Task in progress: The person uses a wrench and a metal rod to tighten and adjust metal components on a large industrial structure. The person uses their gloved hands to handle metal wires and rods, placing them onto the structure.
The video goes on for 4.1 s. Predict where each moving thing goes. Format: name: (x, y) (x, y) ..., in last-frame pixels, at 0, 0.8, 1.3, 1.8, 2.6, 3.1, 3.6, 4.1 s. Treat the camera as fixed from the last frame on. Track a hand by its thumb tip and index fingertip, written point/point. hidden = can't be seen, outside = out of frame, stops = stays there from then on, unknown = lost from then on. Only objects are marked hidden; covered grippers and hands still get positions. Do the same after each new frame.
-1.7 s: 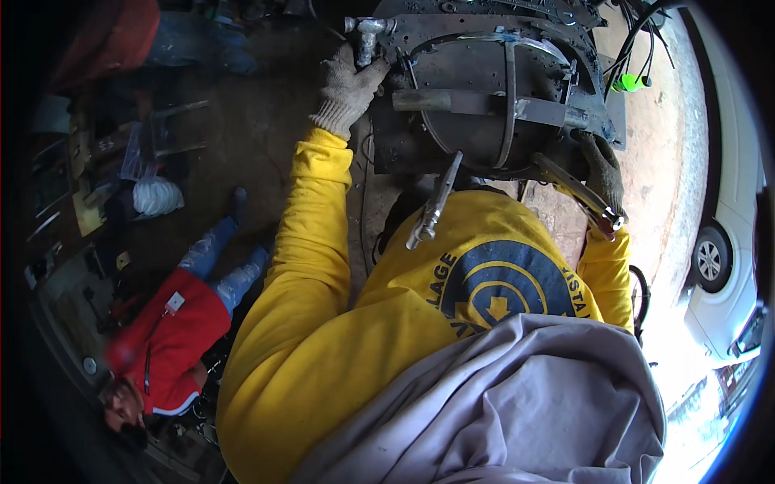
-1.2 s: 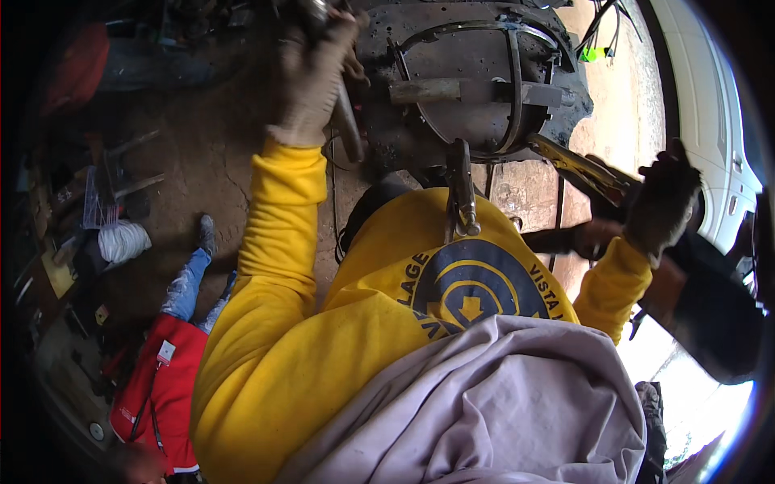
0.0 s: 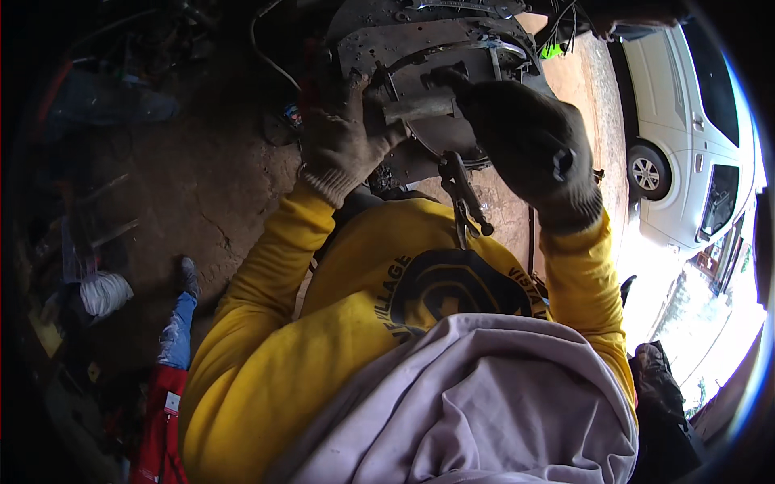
metal hammer with pipe handle: (475, 97) (459, 84) (455, 96) (583, 108) (622, 132) (569, 93) (569, 87) (578, 76)
round metal jig with curved frame: (438, 104) (431, 109) (425, 110) (456, 106) (437, 94) (434, 86) (446, 97) (441, 99)
left hand: (407, 125)/(378, 89) (422, 130)/(374, 66) (422, 130)/(374, 67) (404, 80)/(376, 61) (358, 74)/(331, 65) (353, 74)/(321, 63) (367, 75)/(342, 62) (360, 79)/(331, 66)
right hand: (480, 123)/(470, 103) (448, 99)/(443, 79) (440, 105)/(436, 94) (640, 138)/(617, 111) (636, 131)/(619, 114) (589, 107)/(581, 96) (591, 100)/(582, 87) (604, 88)/(597, 76)

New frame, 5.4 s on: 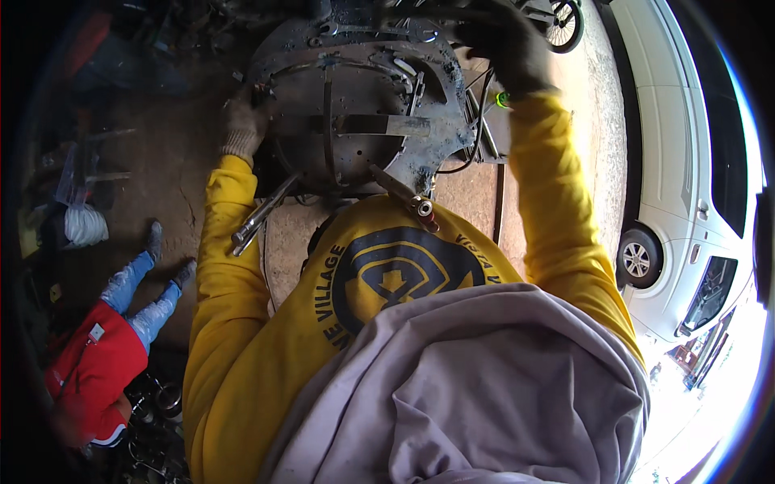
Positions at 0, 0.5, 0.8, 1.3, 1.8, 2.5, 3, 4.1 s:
metal hammer with pipe handle: (436, 15) (380, 36) stops
left hand: (272, 96)/(259, 83) (276, 97)/(269, 86) (270, 102)/(258, 90) (251, 109)/(231, 101) (229, 137)/(217, 129) (232, 145)/(217, 139) (251, 123)/(245, 119) (397, 243)/(381, 244)
right hand: (488, 8)/(468, 0) (393, 39)/(398, 23) (425, 34)/(418, 27) (567, 63)/(556, 64) (482, 156)/(479, 161) (469, 167)/(468, 173) (448, 252)/(448, 245) (534, 230)/(528, 234)

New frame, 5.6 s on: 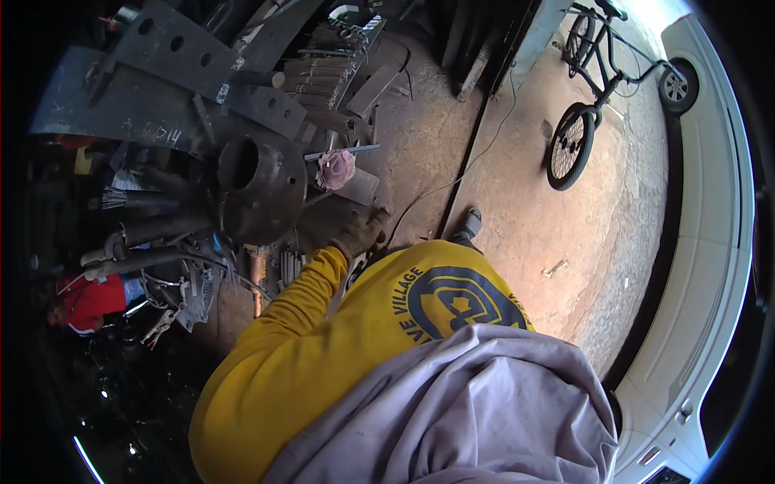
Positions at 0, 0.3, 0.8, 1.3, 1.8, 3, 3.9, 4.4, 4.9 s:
thin metal rod: hidden hidden hidden hidden hidden hidden (452, 43) outside outside
left hand: (384, 216)/(387, 220) (424, 175)/(419, 175) (388, 119)/(390, 125) (334, 90)/(326, 104) (336, 94)/(329, 101) (337, 106)/(339, 103) (490, 85)/(493, 85) (283, 5)/outside (265, 16)/(251, 28)
right hand: (495, 301)/(497, 299) (544, 220)/(540, 226) (523, 191)/(521, 198) (522, 195)/(521, 205) (522, 192)/(523, 201) (519, 185)/(519, 194) (475, 78)/(459, 67) outside outside

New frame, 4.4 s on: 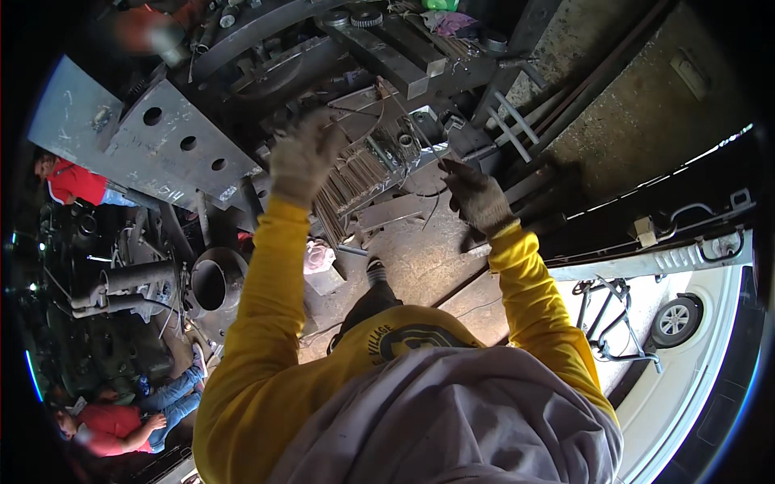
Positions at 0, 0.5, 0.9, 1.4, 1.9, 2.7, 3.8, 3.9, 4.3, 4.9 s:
thin metal rod: (418, 131) (415, 128) (411, 125) (411, 127) (406, 126) (394, 118) (385, 114) (388, 116) (385, 101) (386, 103)
left hand: (335, 138)/(338, 124) (324, 118)/(310, 111) (323, 120)/(307, 116) (315, 128)/(308, 125) (312, 121)/(303, 119) (307, 123)/(305, 113) (315, 122)/(299, 120) (315, 125)/(300, 120) (314, 130)/(301, 121) (309, 129)/(303, 121)
right hand: (451, 180)/(444, 166) (448, 179)/(442, 163) (448, 184)/(438, 166) (448, 189)/(437, 174) (441, 182)/(430, 164) (402, 171)/(382, 176) (343, 155)/(351, 151) (362, 159)/(354, 158) (372, 161)/(362, 150) (374, 141)/(360, 143)

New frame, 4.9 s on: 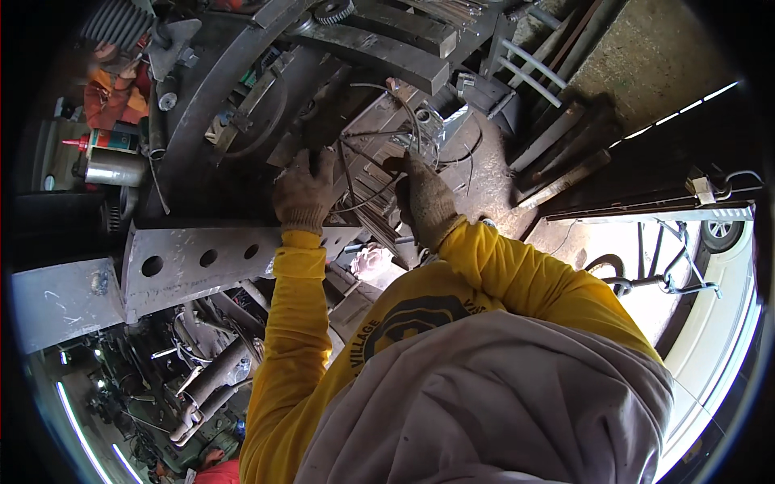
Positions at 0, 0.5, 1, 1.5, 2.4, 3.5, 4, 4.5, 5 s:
thin metal rod: (406, 106) (400, 101) (402, 102) (394, 97) (418, 117) (437, 130) (447, 135) stops
left hand: (326, 161)/(314, 152) (328, 158)/(312, 151) (326, 172)/(330, 157) (326, 163)/(309, 154) (324, 158)/(313, 149) (468, 214)/(438, 174) (465, 217)/(453, 185) (479, 210)/(452, 179) (473, 215)/(460, 185)
right hand: (410, 157)/(392, 160) (412, 167)/(395, 155) (423, 147)/(405, 151) (406, 156)/(396, 143) (418, 150)/(412, 152) (452, 184)/(444, 175) (464, 177)/(445, 171) (466, 173)/(447, 172) (441, 106)/(409, 136)

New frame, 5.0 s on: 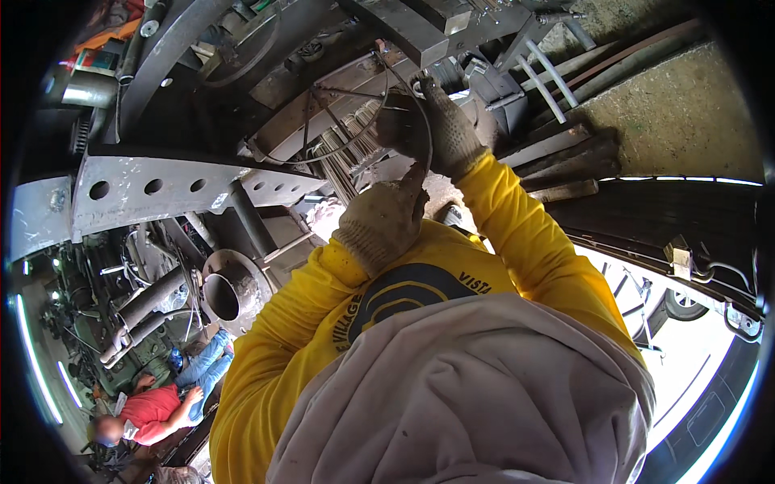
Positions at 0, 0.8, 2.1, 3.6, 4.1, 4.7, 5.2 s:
thin metal rod: (425, 116) (395, 107) (395, 100) (390, 76) (388, 74) (387, 71) (391, 68)
left hand: (424, 200)/(420, 166) (355, 197)/(365, 172) (373, 166)/(376, 140) (372, 149)/(376, 124) (364, 145)/(373, 117) (368, 137)/(375, 109) (373, 151)/(373, 128)
right hand: (427, 80)/(385, 102) (414, 84)/(380, 94) (402, 82)/(369, 84) (379, 116)/(373, 95) (389, 101)/(369, 93) (376, 118)/(371, 99) (386, 113)/(387, 114)

